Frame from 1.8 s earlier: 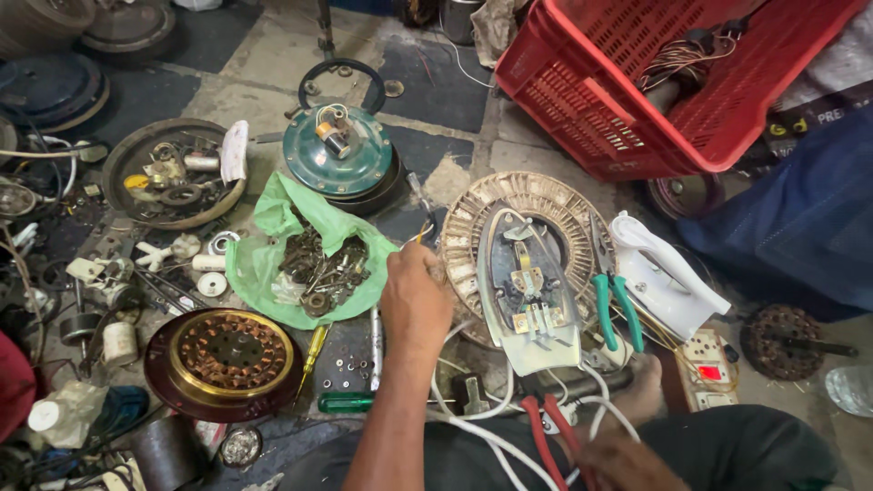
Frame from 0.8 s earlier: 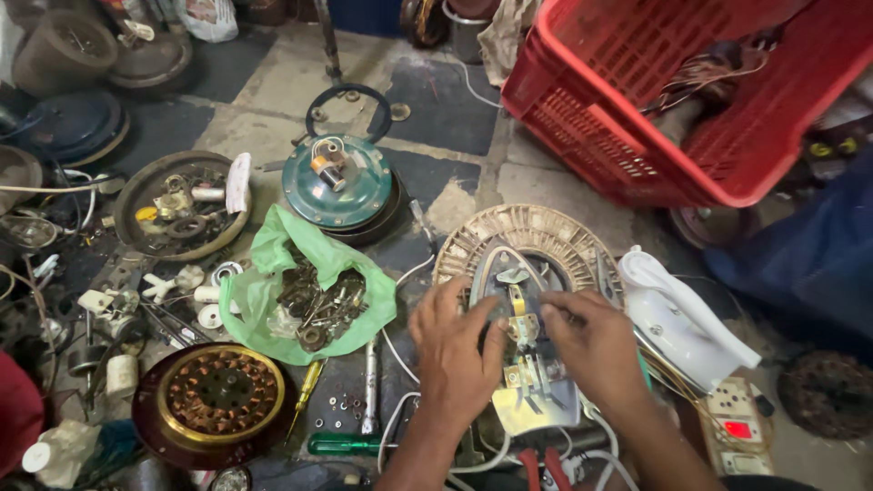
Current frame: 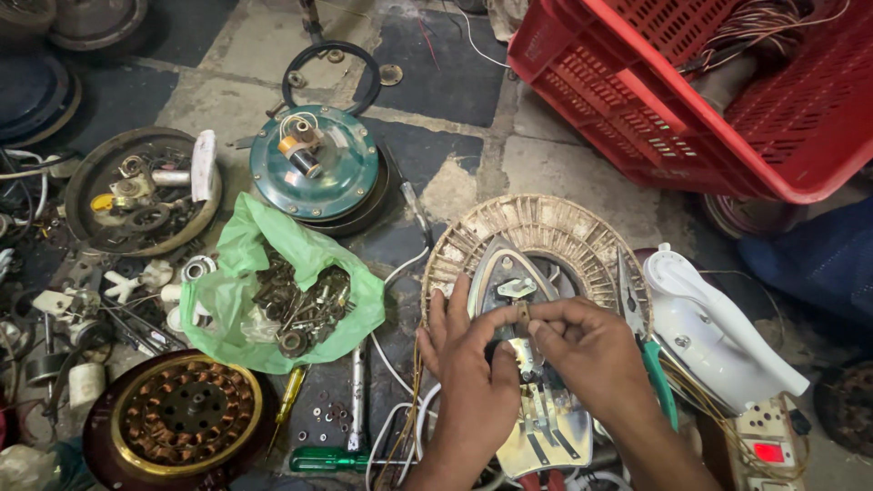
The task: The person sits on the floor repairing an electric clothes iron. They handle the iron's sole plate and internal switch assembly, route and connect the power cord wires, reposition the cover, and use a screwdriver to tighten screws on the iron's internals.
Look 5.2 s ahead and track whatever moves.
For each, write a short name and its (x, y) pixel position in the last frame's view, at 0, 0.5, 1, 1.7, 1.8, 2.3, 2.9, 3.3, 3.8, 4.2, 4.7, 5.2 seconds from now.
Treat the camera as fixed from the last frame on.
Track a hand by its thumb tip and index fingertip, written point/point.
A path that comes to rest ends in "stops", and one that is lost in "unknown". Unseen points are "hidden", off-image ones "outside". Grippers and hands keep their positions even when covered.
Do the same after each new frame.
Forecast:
iron sole plate with switch assembly: (529, 361) (527, 359) (519, 339) (514, 337) (508, 339) (494, 354) (505, 366) (496, 382) outside outside (487, 458) (483, 453)
left hand: (504, 354)/(517, 318) (502, 354)/(517, 325) (488, 338)/(491, 318) (460, 339)/(446, 305) (455, 340)/(442, 304) (394, 322)/(390, 298) (429, 428)/(428, 429) (429, 429)/(441, 424) outside/(446, 488) outside/(474, 487) (484, 435)/(467, 422) (484, 451)/(469, 434)
right hand: (533, 330)/(527, 316) (539, 341)/(536, 334) (530, 330)/(534, 319) (539, 307)/(544, 279) (534, 298)/(541, 260) (526, 423)/(571, 330) (532, 365)/(549, 339) (529, 352)/(537, 364) outside outside (523, 453)/(542, 414) (513, 433)/(533, 381)

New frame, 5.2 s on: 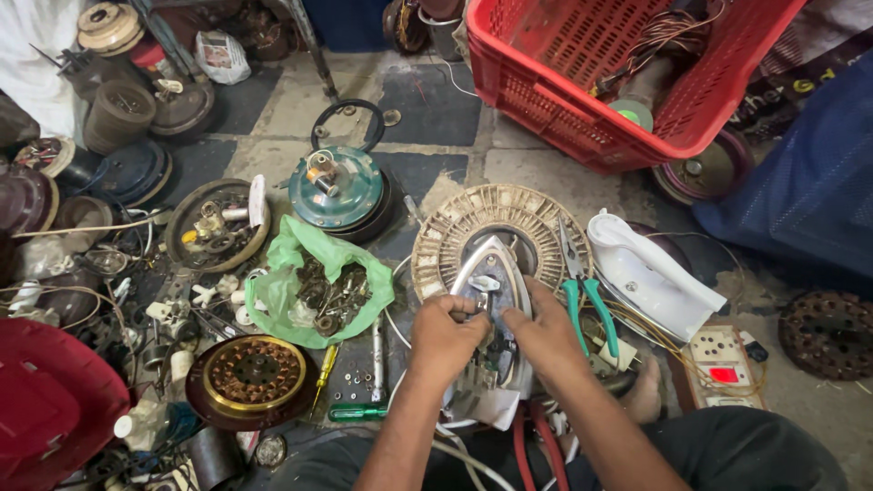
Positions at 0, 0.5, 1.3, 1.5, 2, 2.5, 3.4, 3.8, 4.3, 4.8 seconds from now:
iron sole plate with switch assembly: (488, 331) (491, 341) (489, 342) (489, 342) (488, 342) (487, 347) (487, 351) (480, 348) stops
left hand: (485, 318)/(475, 312) (489, 321)/(475, 316) (491, 323)/(475, 316) (491, 326)/(477, 317) (492, 328)/(482, 321) (490, 331)/(484, 325) (492, 337)/(483, 331) (478, 334)/(474, 330) stops
right hand: (507, 310)/(522, 279) (517, 327)/(511, 312) (509, 344)/(493, 318) (516, 343)/(497, 320) (501, 348)/(484, 324) (504, 345)/(490, 323) (505, 368)/(489, 336) (498, 358)/(486, 324) (498, 372)/(483, 324) (499, 364)/(489, 330)

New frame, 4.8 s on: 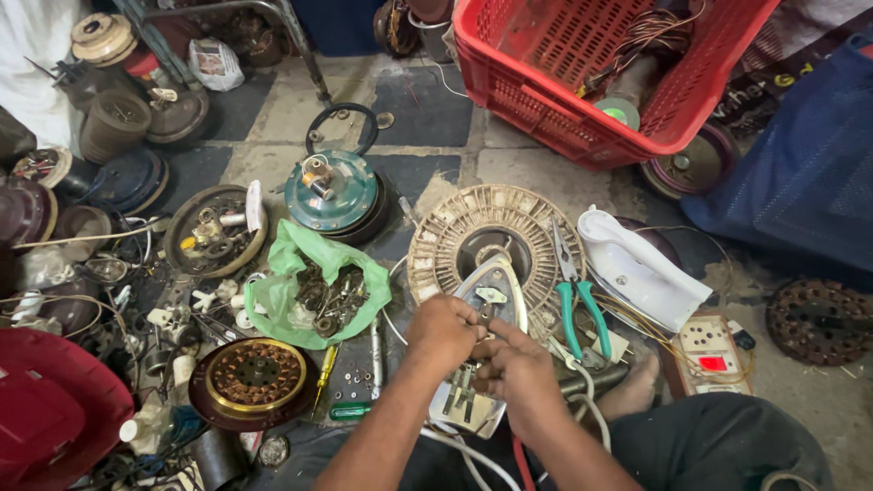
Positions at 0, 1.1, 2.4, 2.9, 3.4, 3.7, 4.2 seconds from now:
iron sole plate with switch assembly: (480, 341) (477, 342) (475, 341) (475, 342) (478, 338) (467, 338) (457, 333)
teal-handled long-nose pliers: (573, 286) (592, 285) (549, 319) stops
left hand: (482, 332)/(475, 325) (474, 328)/(471, 322) (477, 329)/(470, 323) (476, 327)/(471, 324) (496, 344)/(467, 313) (493, 343)/(468, 307) (478, 346)/(461, 310)
right hand: (497, 359)/(488, 327) (601, 314)/(617, 317) (589, 349)/(573, 322) (597, 363)/(571, 334) (596, 361)/(556, 318) (592, 358)/(559, 317) (596, 361)/(566, 320)

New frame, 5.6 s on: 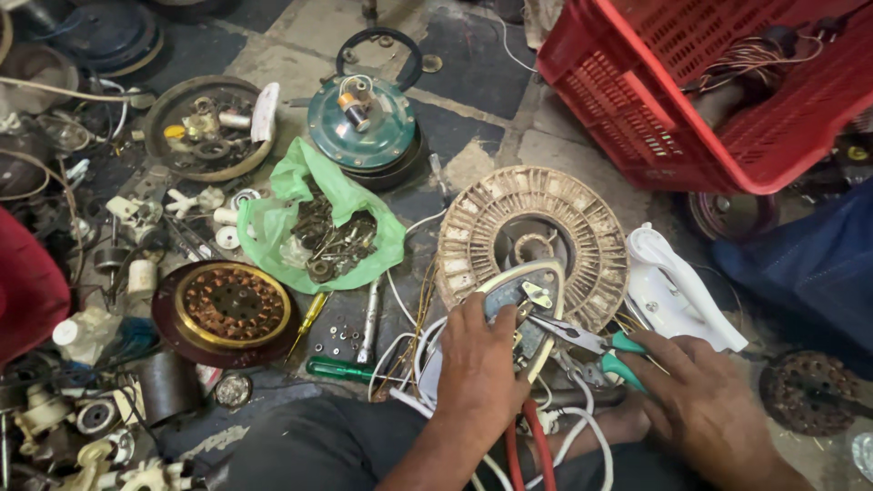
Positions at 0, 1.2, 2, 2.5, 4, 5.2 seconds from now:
iron sole plate with switch assembly: (498, 341) (501, 333) (503, 334) (502, 331) (504, 291) (513, 292)
teal-handled long-nose pliers: (603, 346) (611, 325) (618, 331) (618, 336) (608, 295) (632, 305)
left hand: (521, 384)/(510, 309) (522, 379)/(504, 307) (522, 385)/(510, 312) (519, 378)/(510, 313) (525, 331)/(507, 267) (517, 335)/(521, 269)
right hand: (640, 405)/(619, 349) (656, 368)/(623, 324) (652, 369)/(634, 333) (653, 373)/(634, 335) (647, 333)/(627, 295) (705, 359)/(671, 312)

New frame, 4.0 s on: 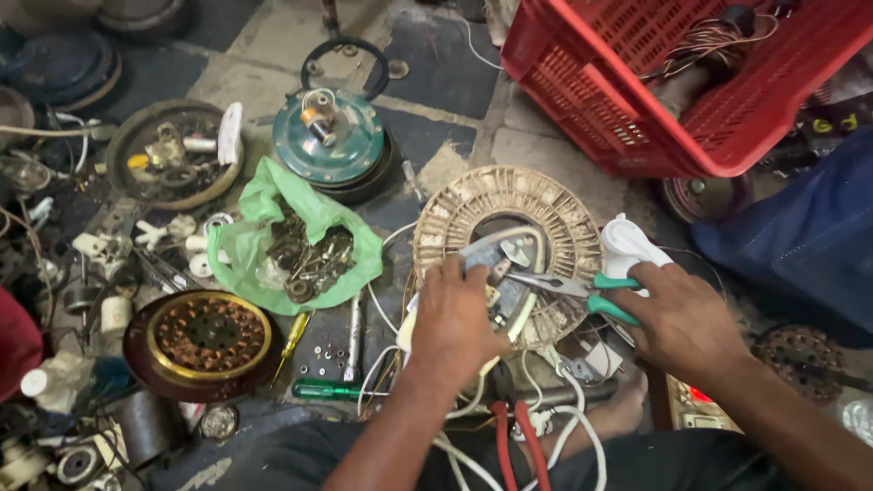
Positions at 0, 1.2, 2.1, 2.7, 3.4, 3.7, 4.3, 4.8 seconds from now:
iron sole plate with switch assembly: (480, 297) (491, 297) (460, 290) (462, 306) (445, 295) stops
teal-handled long-nose pliers: (587, 291) (613, 301) (587, 282) stops
left hand: (503, 337)/(480, 274) (497, 341)/(496, 274) (475, 296)/(475, 272) (485, 299)/(483, 268) (281, 350)/(291, 346) (301, 338)/(304, 341) (293, 345)/(299, 332) (469, 371)/(480, 362)
right hand: (626, 327)/(603, 291) (684, 349)/(646, 305) (521, 316)/(505, 271) (535, 321)/(523, 273) (542, 430)/(544, 409) (523, 413)/(529, 395) (535, 454)/(532, 429) (508, 420)/(489, 396)

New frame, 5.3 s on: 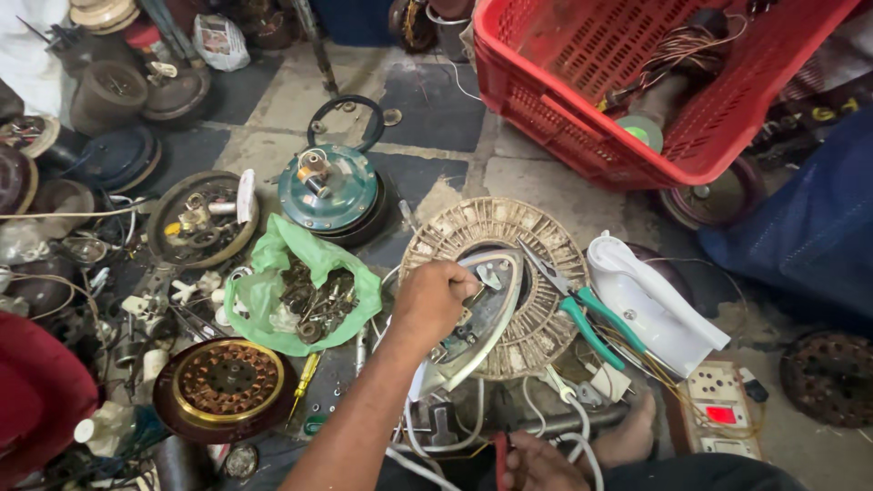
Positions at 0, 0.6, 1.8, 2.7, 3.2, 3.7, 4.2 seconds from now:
iron sole plate with switch assembly: (464, 316) (461, 318) (439, 319) (428, 318) stops
left hand: (472, 286)/(472, 285) (468, 286)/(470, 284) (456, 309)/(449, 297) (431, 298)/(422, 291) stops
right hand: (522, 444)/(499, 421) (522, 454)/(514, 438) (525, 373)/(522, 367) (444, 292)/(446, 282) (446, 293)/(445, 285) (447, 294)/(446, 284) (440, 298)/(443, 282)

